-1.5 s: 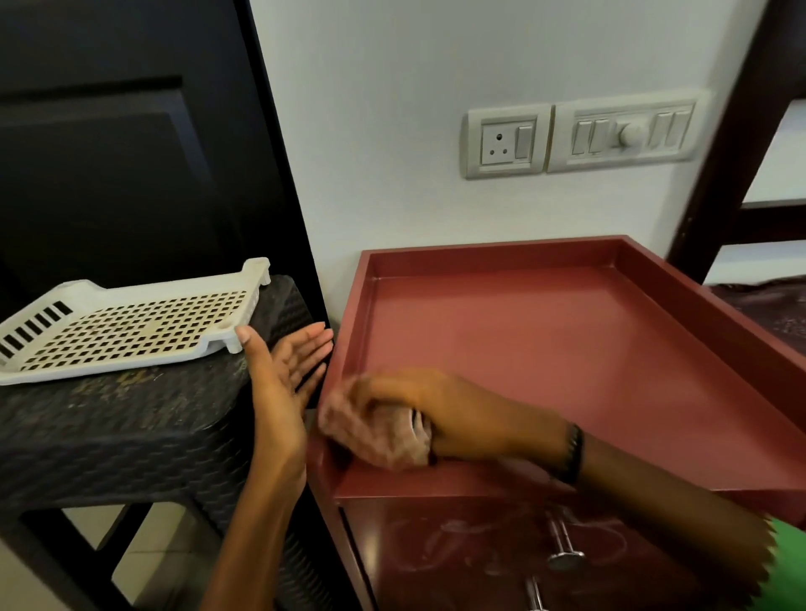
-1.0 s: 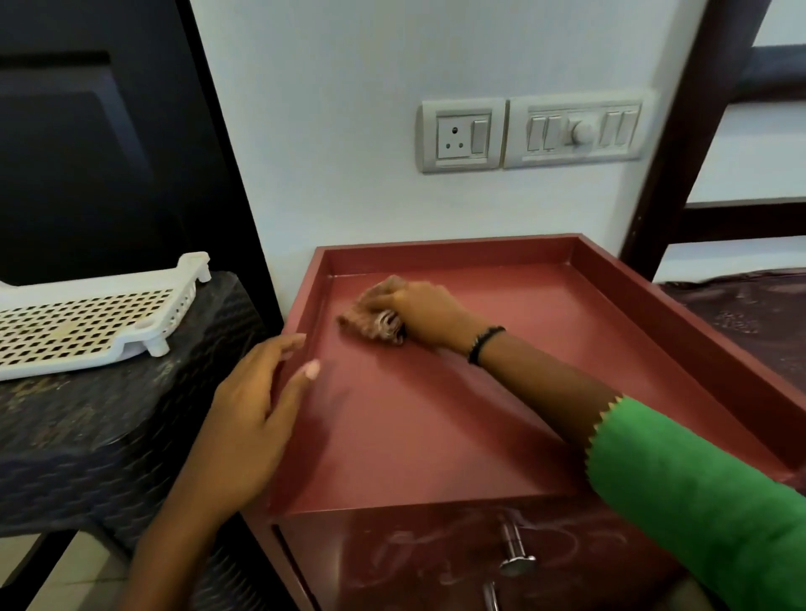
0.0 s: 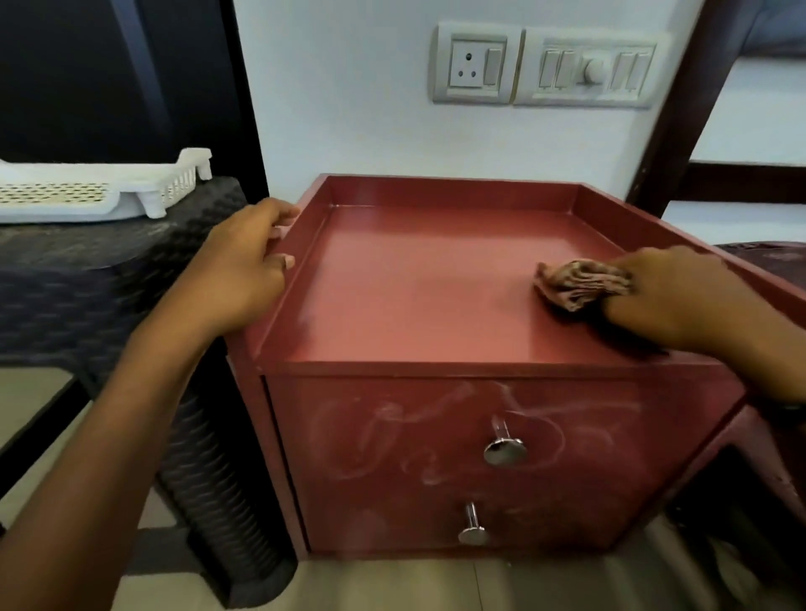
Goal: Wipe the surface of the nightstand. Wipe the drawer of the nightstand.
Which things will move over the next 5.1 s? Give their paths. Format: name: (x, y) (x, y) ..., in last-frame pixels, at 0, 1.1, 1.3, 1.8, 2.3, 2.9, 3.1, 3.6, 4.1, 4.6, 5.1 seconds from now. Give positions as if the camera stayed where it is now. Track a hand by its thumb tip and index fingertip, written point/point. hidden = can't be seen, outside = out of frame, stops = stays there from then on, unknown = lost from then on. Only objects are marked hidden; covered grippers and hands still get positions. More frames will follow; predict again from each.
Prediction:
red and beige checkered cloth: (578, 283) (427, 417) (316, 415) (299, 464) (325, 495) (367, 509) (379, 445) (393, 501) (393, 491) (624, 440) (532, 421)
left hand: (288, 251)/(300, 207) (154, 434)/(241, 381) (150, 435)/(241, 383) (164, 464)/(264, 431) (166, 484)/(255, 442) (178, 491)/(258, 444) (182, 487)/(253, 436) (201, 499)/(256, 427) (284, 494)/(328, 424) (364, 458)/(374, 401) (446, 443)/(455, 374)
right hand: (602, 306)/(598, 305) (439, 418)/(414, 387) (351, 421)/(313, 387) (309, 469)/(276, 447) (314, 516)/(278, 491) (370, 522)/(335, 498) (385, 447)/(349, 425) (405, 495)/(371, 469) (395, 492)/(367, 471) (612, 419)/(631, 383) (501, 427)/(519, 384)

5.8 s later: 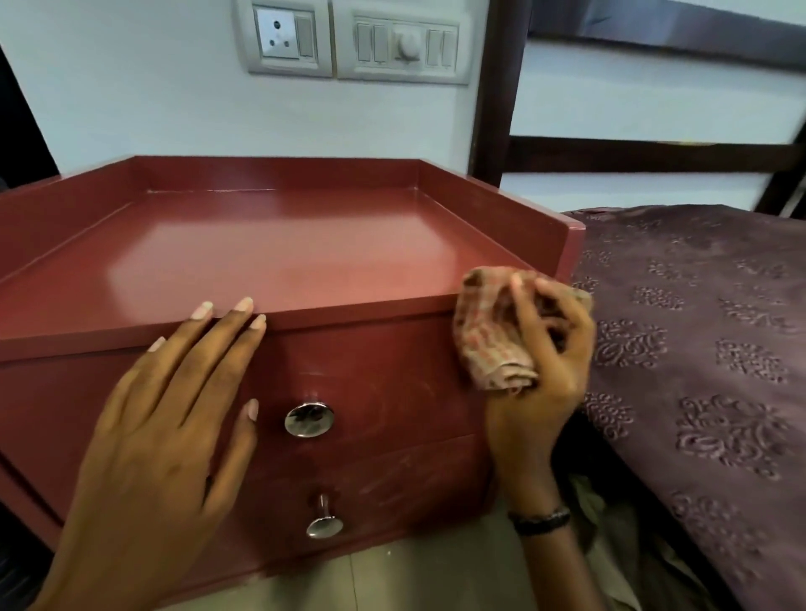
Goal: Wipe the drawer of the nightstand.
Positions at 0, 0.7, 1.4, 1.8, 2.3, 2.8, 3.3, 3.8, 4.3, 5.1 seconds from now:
red and beige checkered cloth: (504, 325) (507, 401) (454, 442) (440, 340) (389, 370) (389, 445) (363, 467) (270, 496) (354, 375) (284, 340)
left hand: (248, 396)/(254, 315) (256, 397)/(249, 313) (241, 403)/(239, 315) (226, 407)/(223, 321) (217, 414)/(213, 328) (217, 425)/(212, 336) (155, 454)/(145, 368) (148, 466)/(135, 383) (158, 453)/(146, 369) (70, 443)/(10, 368)
right hand: (501, 321)/(525, 280) (516, 387)/(532, 364) (447, 441)/(462, 405) (434, 345)/(440, 311) (384, 364)/(382, 336) (385, 434)/(364, 416) (360, 452)/(368, 426) (281, 493)/(262, 465) (344, 366)/(335, 331) (235, 369)/(218, 370)

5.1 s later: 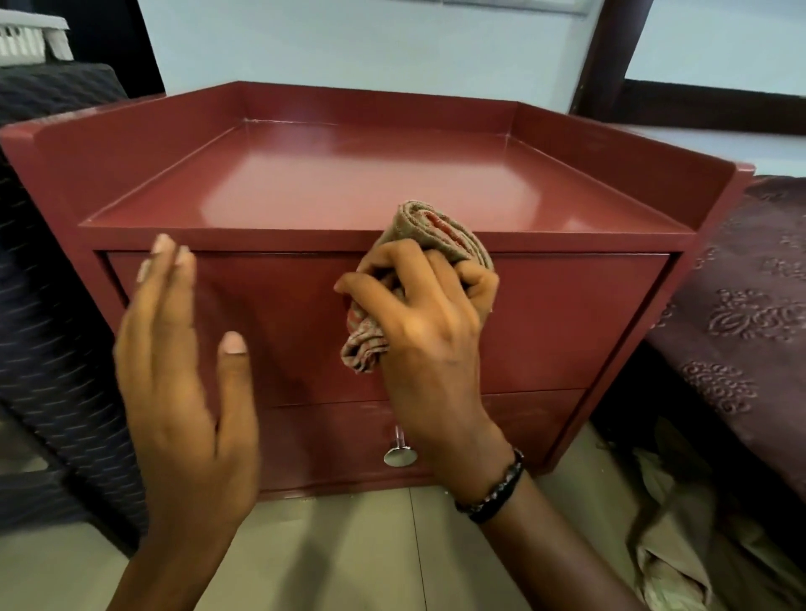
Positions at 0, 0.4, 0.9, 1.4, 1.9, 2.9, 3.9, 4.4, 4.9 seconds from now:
red and beige checkered cloth: (409, 265) (529, 322) (315, 338) (420, 315) (348, 429) (451, 303) (434, 395) (414, 359) (329, 318)
left hand: (224, 334)/(180, 257) (208, 338)/(154, 262) (209, 341)/(161, 265) (229, 338)/(179, 261) (203, 353)/(158, 276) (235, 360)/(199, 283) (249, 377)/(226, 307) (257, 380)/(235, 312) (194, 394)/(162, 328)
right hand: (360, 288)/(346, 287) (510, 327)/(546, 285) (364, 358)/(338, 332) (444, 350)/(429, 312) (383, 446)/(361, 419) (448, 314)/(432, 297) (413, 386)/(434, 348) (405, 364)/(409, 333) (311, 330)/(295, 293)

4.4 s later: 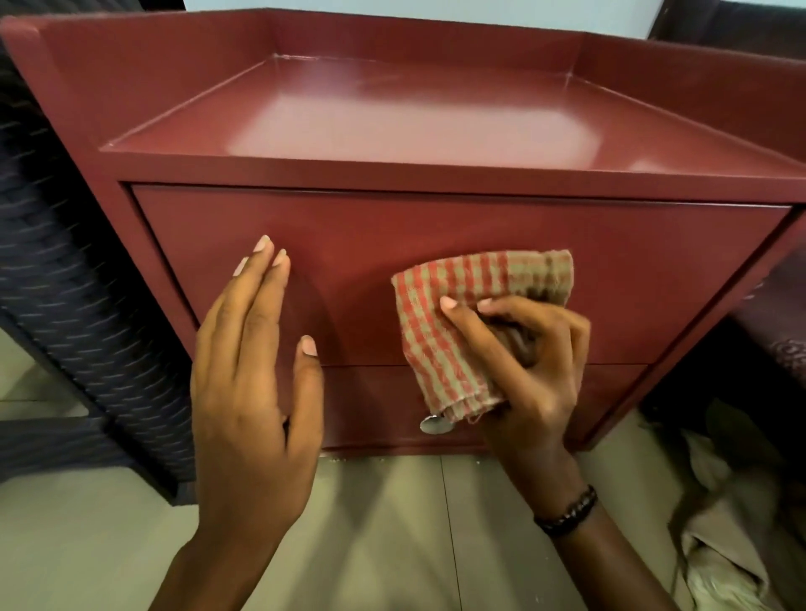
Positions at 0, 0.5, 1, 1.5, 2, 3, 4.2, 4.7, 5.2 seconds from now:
red and beige checkered cloth: (469, 321) (378, 270) (299, 324) (274, 432) (313, 452) (313, 404) (598, 401) (607, 393) (559, 447)
left hand: (298, 335)/(275, 259) (230, 347)/(196, 274) (139, 378)/(201, 349) (151, 438)/(232, 420) (163, 440)/(227, 418) (183, 428)/(197, 399) (397, 418)/(408, 391) (396, 424)/(406, 389) (393, 427)/(402, 393)
right hand: (456, 327)/(466, 292) (357, 284)/(341, 239) (296, 321)/(280, 282) (267, 437)/(238, 417) (304, 477)/(278, 455) (306, 414)/(279, 397) (596, 395)/(596, 378) (597, 398)/(610, 367) (554, 457)/(562, 419)

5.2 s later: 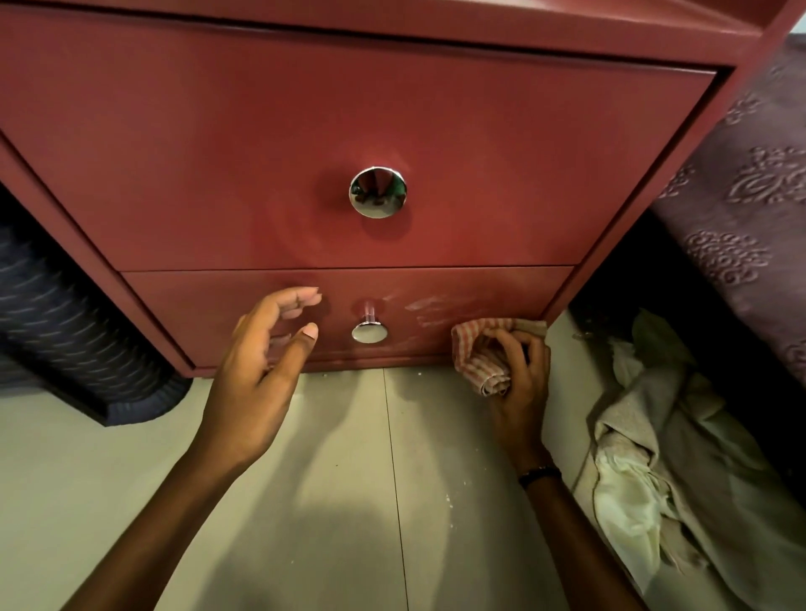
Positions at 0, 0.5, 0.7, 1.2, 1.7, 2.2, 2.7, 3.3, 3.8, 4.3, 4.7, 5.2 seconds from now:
red and beige checkered cloth: (491, 352) (440, 374) (436, 334) (439, 296) (434, 308) (440, 333) (451, 362) (452, 367) (244, 380) (369, 376) (215, 366) (487, 367)
left hand: (312, 328)/(321, 294) (305, 331)/(314, 297) (307, 330)/(316, 297) (294, 332)/(303, 298) (304, 335)/(312, 303) (308, 338)/(317, 307) (286, 342)/(293, 313) (255, 350)/(261, 321) (200, 377)/(204, 346) (171, 392)/(166, 361) (151, 400)/(143, 368) (233, 364)/(235, 339)
right hand: (487, 362)/(494, 325) (446, 377)/(436, 348) (433, 334)/(428, 307) (411, 311)/(397, 301) (415, 329)/(400, 320) (428, 337)/(417, 333) (446, 362)/(436, 351) (464, 375)/(453, 348) (257, 394)/(235, 367) (367, 389)/(349, 366) (199, 390)/(179, 368) (492, 381)/(481, 356)

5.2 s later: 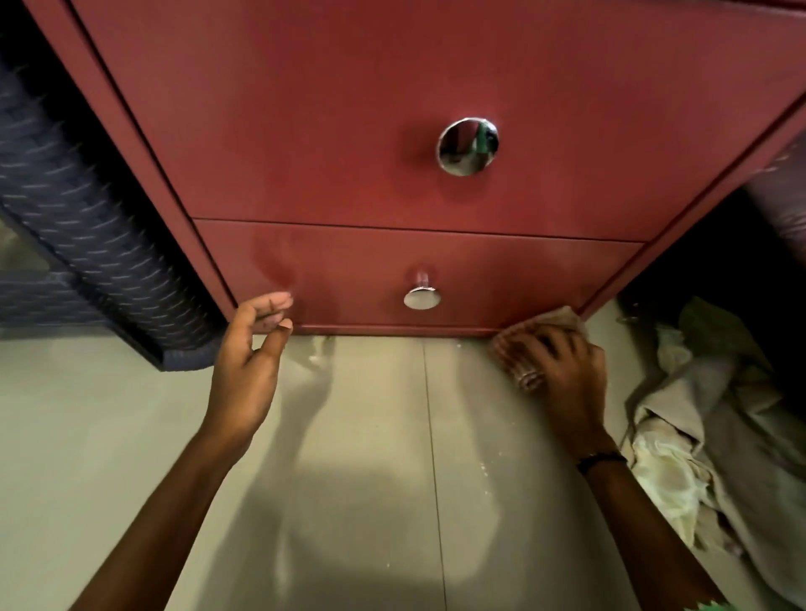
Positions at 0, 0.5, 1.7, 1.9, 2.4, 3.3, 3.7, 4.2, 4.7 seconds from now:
red and beige checkered cloth: (529, 344) (555, 253) (418, 291) (409, 298) (310, 273) (294, 67) (706, 153) outside outside
left hand: (288, 320)/(292, 295) (313, 308)/(322, 280) (304, 309)/(312, 282) (307, 304)/(314, 276) (283, 303)/(292, 274) (124, 164)/(104, 105) (224, 87)/outside outside outside
right hand: (533, 358)/(523, 333) (523, 279)/(543, 240) (394, 303)/(407, 268) (415, 308)/(418, 277) (329, 281)/(308, 250) (299, 78)/(267, 36) (662, 158)/(700, 119) outside outside

